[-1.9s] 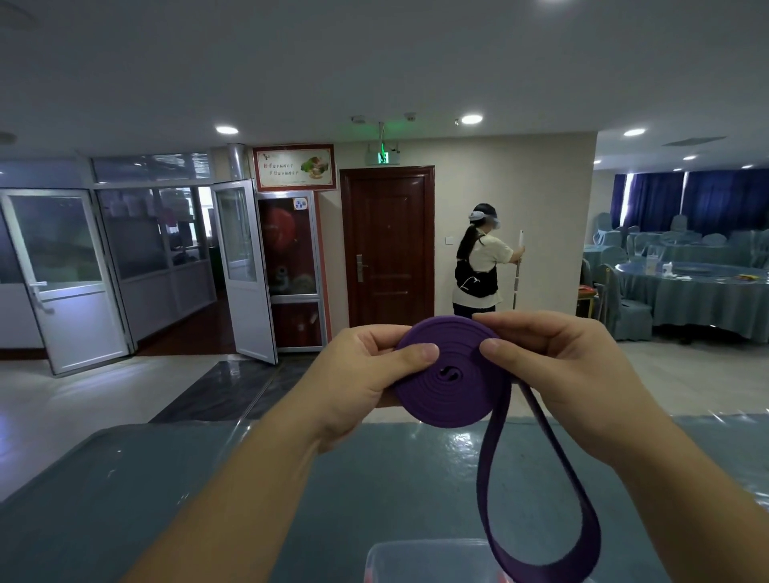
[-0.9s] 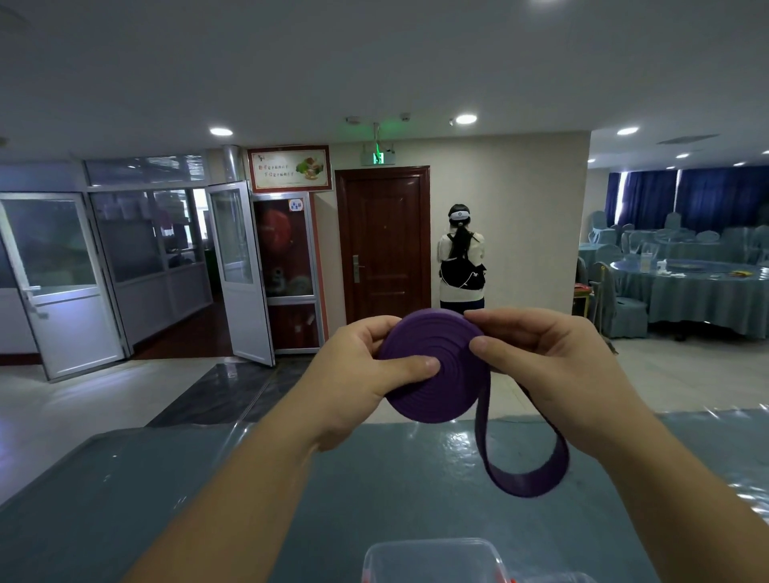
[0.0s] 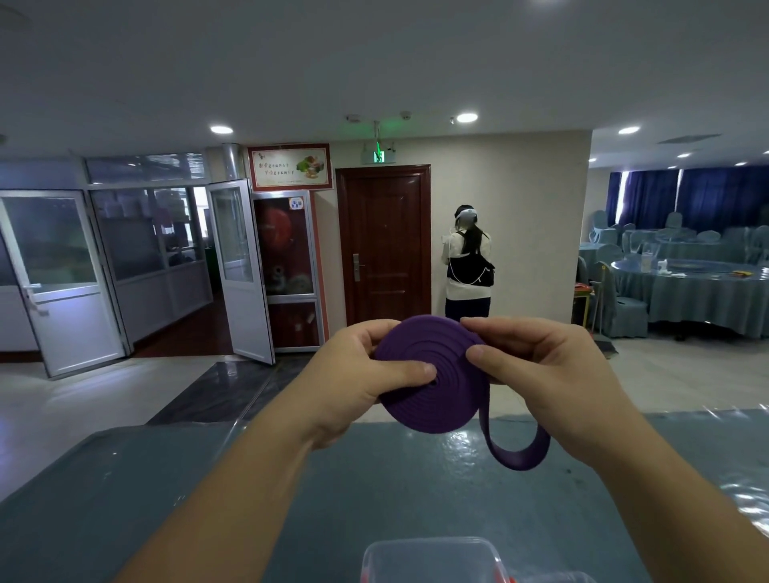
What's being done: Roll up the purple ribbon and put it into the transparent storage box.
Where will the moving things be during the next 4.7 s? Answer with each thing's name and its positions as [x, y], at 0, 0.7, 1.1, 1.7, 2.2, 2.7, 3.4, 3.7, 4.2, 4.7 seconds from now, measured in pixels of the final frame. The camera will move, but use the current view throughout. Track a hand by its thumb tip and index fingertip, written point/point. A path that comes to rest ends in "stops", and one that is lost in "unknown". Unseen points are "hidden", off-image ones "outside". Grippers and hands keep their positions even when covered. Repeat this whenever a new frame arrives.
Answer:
purple ribbon: [433, 374] [442, 391] [441, 396] [438, 381] [444, 400] [443, 384] [471, 399] [488, 416] [503, 454] [448, 504]
left hand: [432, 375]/[427, 337] [435, 384]/[434, 350] [430, 399]/[431, 361] [440, 374]/[432, 346] [439, 396]/[441, 364] [434, 374]/[436, 351] [462, 392]/[464, 374] [478, 407]/[472, 391] [475, 431]/[478, 429] [431, 491]/[436, 493]
right hand: [474, 353]/[466, 320] [476, 353]/[466, 328] [471, 357]/[465, 336] [487, 351]/[476, 322] [497, 348]/[475, 335] [513, 360]/[498, 338] [518, 400]/[518, 367] [529, 424]/[531, 384] [538, 459]/[536, 426] [477, 505]/[474, 480]

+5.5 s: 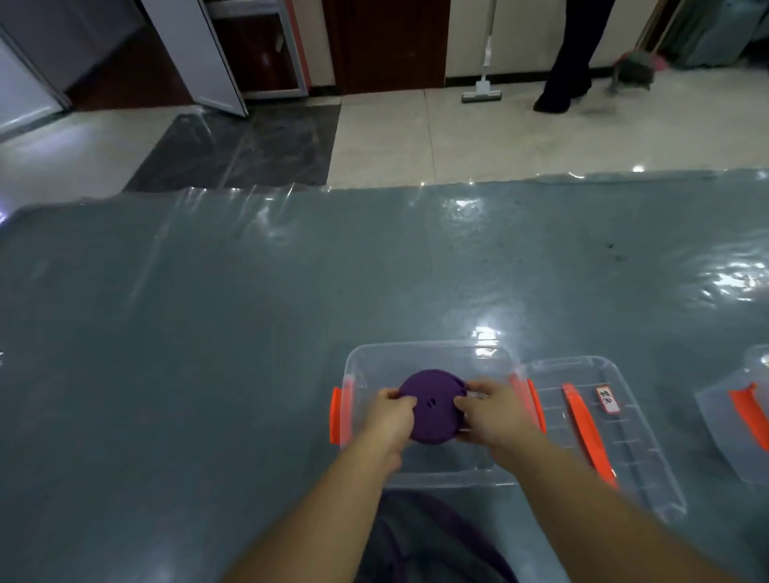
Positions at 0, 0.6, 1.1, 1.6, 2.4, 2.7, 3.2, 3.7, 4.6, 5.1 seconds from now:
purple ribbon: [433, 405] [426, 411] [429, 414] [433, 406] [432, 448] stops
purple ribbon: [433, 541] [433, 541] [433, 541] [433, 541] [433, 541] [433, 541] outside outside outside [490, 558]
left hand: [411, 401]/[410, 394] [408, 411]/[399, 405] [413, 412]/[397, 406] [423, 418]/[423, 417] [412, 517]/[424, 502] outside outside outside outside/[418, 562] outside/[491, 545]
right hand: [458, 404]/[456, 391] [449, 413]/[438, 403] [458, 408]/[450, 396] [454, 412]/[452, 414] [463, 494]/[451, 483] outside outside outside [476, 532]/[456, 524] [528, 576]/outside

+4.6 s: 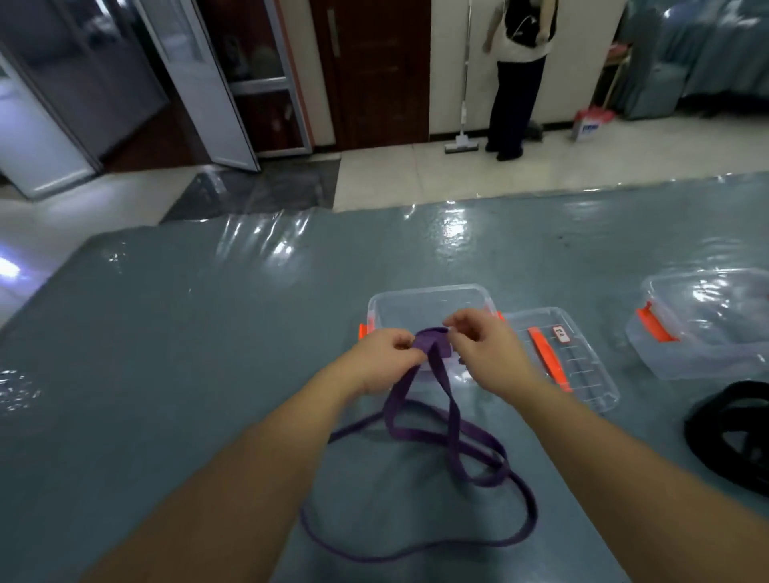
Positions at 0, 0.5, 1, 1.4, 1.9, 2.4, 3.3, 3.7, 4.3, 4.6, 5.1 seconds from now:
purple ribbon: [435, 403] [445, 288] [474, 121] [485, 91] [487, 83] [496, 45] [475, 26] [477, 30] [485, 69] [484, 43] [478, 76]
left hand: [429, 354]/[424, 362] [437, 247]/[442, 235] outside outside outside outside outside outside [490, 6]/outside outside [494, 3]/outside
right hand: [454, 336]/[443, 331] [456, 250]/[451, 245] [523, 14]/[483, 23] outside outside outside outside outside outside outside outside

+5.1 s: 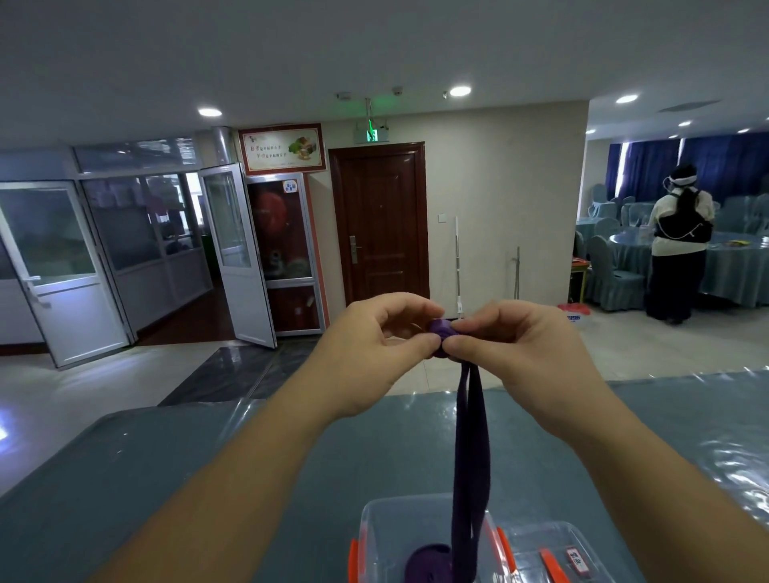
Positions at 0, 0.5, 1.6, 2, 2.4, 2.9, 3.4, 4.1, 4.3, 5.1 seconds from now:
purple ribbon: [442, 337] [439, 332] [427, 322] [429, 303] [432, 310] [430, 301] [427, 307] [426, 325] [430, 337] [428, 328]
left hand: [432, 337]/[441, 313] [430, 330]/[439, 313] [421, 323]/[424, 308] [422, 315]/[427, 296] [419, 311]/[429, 296] [417, 299]/[428, 286] [412, 305]/[420, 287] [414, 320]/[420, 310] [422, 329]/[432, 318] [422, 329]/[426, 312]
right hand: [448, 344]/[450, 332] [443, 336]/[429, 311] [435, 319]/[426, 301] [440, 311]/[437, 281] [444, 313]/[445, 289] [449, 305]/[444, 275] [443, 304]/[436, 277] [442, 329]/[436, 300] stops

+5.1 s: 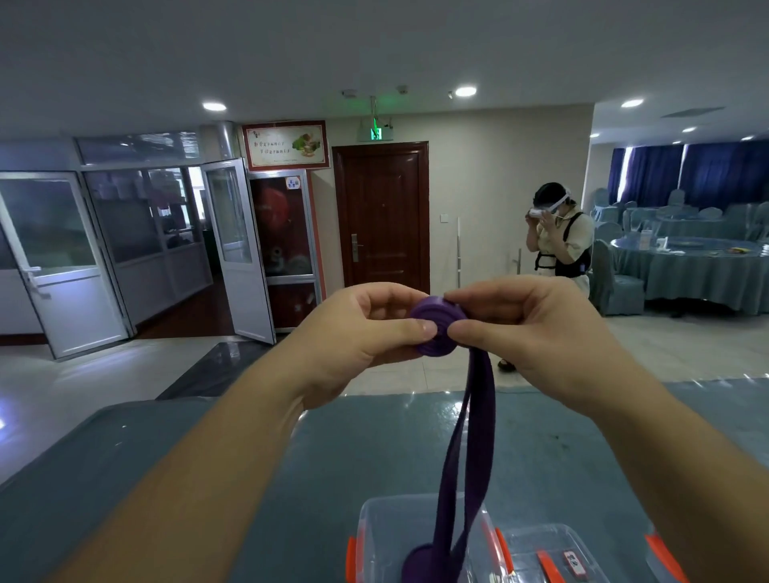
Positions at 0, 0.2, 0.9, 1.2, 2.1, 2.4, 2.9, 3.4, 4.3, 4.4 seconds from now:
purple ribbon: [437, 326] [433, 302] [435, 325] [432, 320] [428, 322] [425, 300] [425, 305] [427, 329] [424, 324] [427, 314]
left hand: [432, 327]/[435, 310] [423, 303]/[429, 289] [435, 330]/[439, 303] [433, 325]/[432, 300] [428, 322]/[432, 298] [415, 301]/[417, 282] [419, 311]/[418, 290] [431, 335]/[435, 304] [428, 330]/[429, 290] [428, 325]/[423, 291]
right hand: [454, 333]/[444, 301] [452, 306]/[451, 273] [457, 324]/[445, 292] [453, 324]/[444, 290] [448, 325]/[440, 292] [454, 302]/[449, 269] [454, 309]/[450, 275] [454, 320]/[448, 292] [453, 319]/[448, 288] [465, 307]/[453, 276]

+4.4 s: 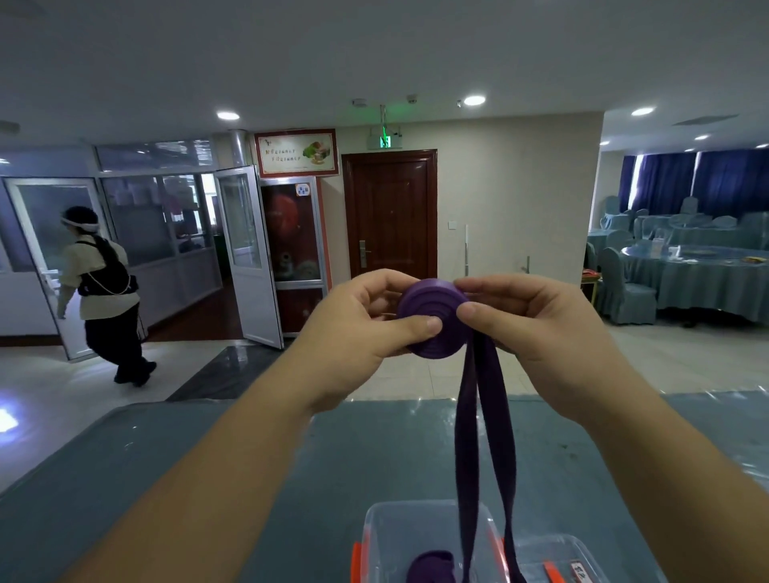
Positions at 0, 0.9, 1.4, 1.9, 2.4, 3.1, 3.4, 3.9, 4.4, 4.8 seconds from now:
purple ribbon: [434, 319] [434, 323] [429, 339] [426, 331] [432, 338] [436, 358] [436, 355] [430, 353] [429, 345] [421, 338]
left hand: [434, 329]/[429, 296] [429, 322]/[424, 302] [432, 342]/[432, 314] [425, 333]/[424, 307] [436, 339]/[436, 312] [432, 349]/[436, 327] [436, 352]/[435, 330] [435, 358]/[435, 328] [430, 350]/[428, 323] [432, 349]/[422, 314]
right hand: [470, 313]/[458, 283] [462, 322]/[456, 288] [460, 326]/[453, 302] [459, 339]/[444, 319] [452, 334]/[444, 311] [458, 348]/[446, 329] [465, 352]/[452, 335] [460, 345]/[451, 326] [467, 339]/[453, 323] [464, 336]/[446, 317]

